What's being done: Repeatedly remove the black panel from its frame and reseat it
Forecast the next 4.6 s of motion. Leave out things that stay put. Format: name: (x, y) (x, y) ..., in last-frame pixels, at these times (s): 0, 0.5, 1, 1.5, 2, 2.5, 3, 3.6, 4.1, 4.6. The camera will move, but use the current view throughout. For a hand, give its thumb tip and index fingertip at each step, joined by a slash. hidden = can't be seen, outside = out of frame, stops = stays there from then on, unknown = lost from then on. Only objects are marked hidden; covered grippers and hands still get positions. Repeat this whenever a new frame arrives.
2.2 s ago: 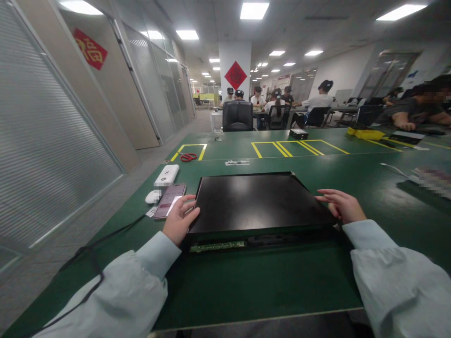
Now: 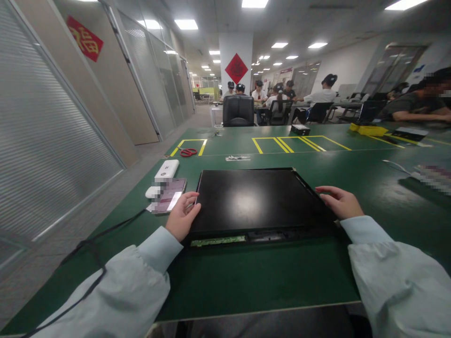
left hand: (204, 205)/(196, 198) (206, 207)/(198, 199) (200, 202)/(192, 193) (199, 203)/(191, 192) (198, 204)/(190, 192) (202, 207)/(191, 192) (204, 212)/(198, 196) stops
right hand: (318, 195)/(315, 191) (315, 201)/(310, 197) (315, 201)/(310, 197) (316, 201)/(310, 196) (317, 194)/(311, 197) (315, 198)/(311, 199) (316, 200)/(312, 199) (316, 201)/(314, 199) (315, 199)/(312, 199) (324, 185)/(312, 196)

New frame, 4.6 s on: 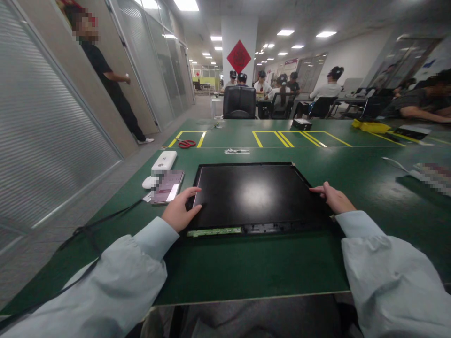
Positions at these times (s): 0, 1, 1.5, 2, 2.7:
left hand: (202, 206)/(201, 192) (198, 208)/(201, 198) (196, 206)/(201, 196) (194, 204)/(199, 191) (194, 197)/(189, 182)

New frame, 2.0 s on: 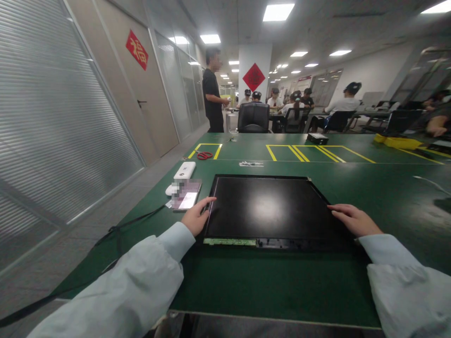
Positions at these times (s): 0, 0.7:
left hand: (211, 213)/(216, 201) (211, 206)/(207, 191)

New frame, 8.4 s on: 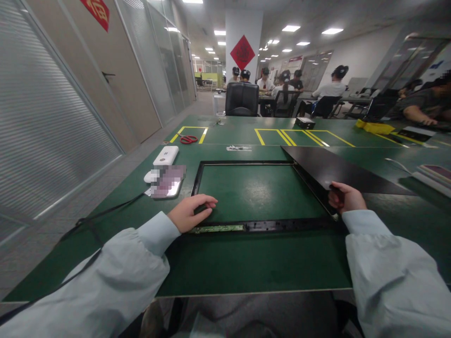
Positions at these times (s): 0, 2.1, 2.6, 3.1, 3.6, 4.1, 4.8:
black flat panel: (335, 170) (255, 179) (246, 180) (251, 186) stops
left hand: (210, 210)/(217, 205) (196, 187)/(202, 178) (191, 186)/(195, 174) (196, 189)/(200, 177) (196, 188)/(199, 179) stops

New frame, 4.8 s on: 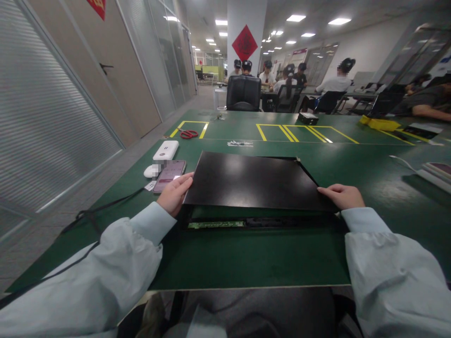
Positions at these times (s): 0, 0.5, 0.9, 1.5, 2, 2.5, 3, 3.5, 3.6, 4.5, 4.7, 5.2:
left hand: (198, 180)/(200, 175) (198, 184)/(197, 175) (199, 186)/(196, 177) (199, 187)/(196, 176) (200, 188)/(196, 175) (199, 191)/(195, 176) (199, 191)/(195, 176) (201, 191)/(196, 176) (201, 190)/(196, 176) (202, 185)/(195, 178) (202, 184)/(195, 177) (199, 182)/(198, 173)
right hand: (317, 190)/(324, 195) (316, 190)/(325, 196) (321, 187)/(324, 195) (322, 186)/(323, 194) (322, 187)/(323, 194) (322, 187)/(322, 194) (322, 187)/(322, 194) (323, 187)/(323, 194) (323, 187)/(323, 194) (318, 190)/(315, 190) stops

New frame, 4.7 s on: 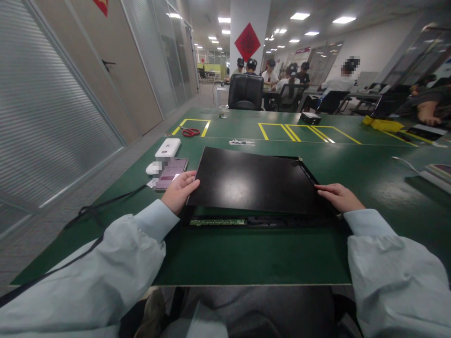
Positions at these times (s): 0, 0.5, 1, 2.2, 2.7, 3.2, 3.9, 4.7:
left hand: (204, 182)/(197, 175) (202, 180)/(200, 171) (203, 184)/(199, 175) (209, 203)/(209, 185) (211, 213)/(216, 202) (209, 216)/(215, 200) (206, 216)/(215, 202) (206, 213)/(210, 211)
right hand: (318, 192)/(315, 191) (318, 192)/(316, 190) (319, 192)/(316, 190) (330, 181)/(324, 177) unknown

